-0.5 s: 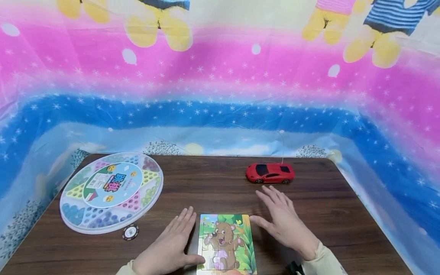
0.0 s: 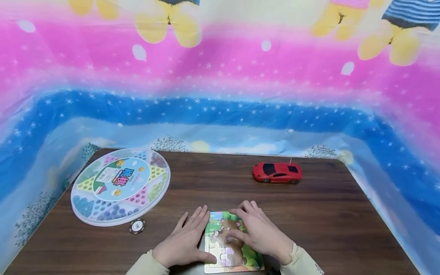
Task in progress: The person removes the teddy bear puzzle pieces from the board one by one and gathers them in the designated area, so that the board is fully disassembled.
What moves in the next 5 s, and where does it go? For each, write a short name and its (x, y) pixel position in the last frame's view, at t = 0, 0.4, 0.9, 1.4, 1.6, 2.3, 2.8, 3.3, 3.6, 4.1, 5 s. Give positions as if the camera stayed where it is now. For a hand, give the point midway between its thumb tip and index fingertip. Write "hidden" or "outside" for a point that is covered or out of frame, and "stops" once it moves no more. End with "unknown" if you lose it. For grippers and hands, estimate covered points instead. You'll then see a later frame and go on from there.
right hand: (223, 219) (216, 221) stops

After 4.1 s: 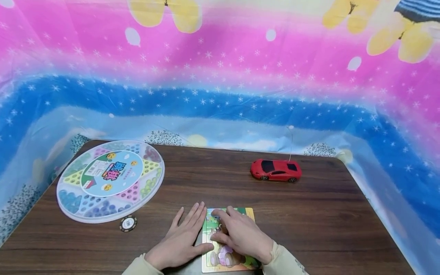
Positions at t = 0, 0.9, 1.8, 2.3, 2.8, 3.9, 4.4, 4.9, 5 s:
blue and green corner puzzle piece: (212, 219) (212, 219) (213, 220) (214, 221) (253, 212) (281, 218) stops
right hand: (207, 220) (208, 220) (208, 218) (212, 215) (247, 206) (274, 210) stops

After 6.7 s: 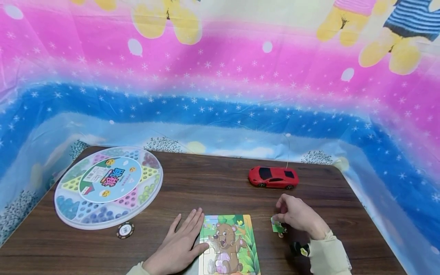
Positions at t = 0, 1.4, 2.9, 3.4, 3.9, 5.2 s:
right hand: (269, 210) (233, 214) (224, 220) stops

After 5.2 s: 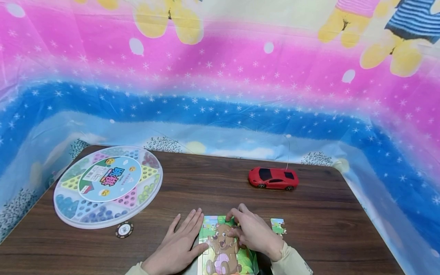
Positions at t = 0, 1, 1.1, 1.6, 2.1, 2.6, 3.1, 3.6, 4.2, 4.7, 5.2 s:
green and brown bear-head puzzle piece: (225, 224) (225, 224) (225, 224) (225, 224) (225, 224) (226, 226) (227, 228) (229, 233) (234, 223) (276, 213) (293, 220)
right hand: (223, 222) (222, 222) (222, 222) (223, 222) (223, 222) (225, 225) (222, 229) (223, 231) (229, 223) (268, 208) (286, 214)

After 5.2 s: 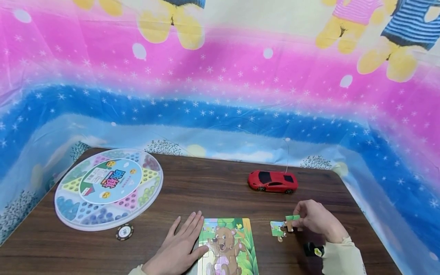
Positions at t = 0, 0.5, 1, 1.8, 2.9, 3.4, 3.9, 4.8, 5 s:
right hand: (286, 217) (289, 218) (291, 221) (290, 219) (290, 218) (286, 209) (275, 206) (251, 209) (243, 212)

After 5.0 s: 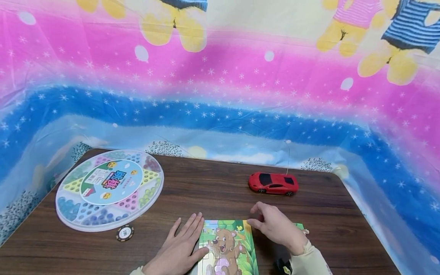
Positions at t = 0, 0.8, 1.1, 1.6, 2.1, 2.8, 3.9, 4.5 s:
right hand: (243, 214) (234, 227) (234, 228) (233, 230) (231, 230) (227, 231) (231, 228) (232, 227)

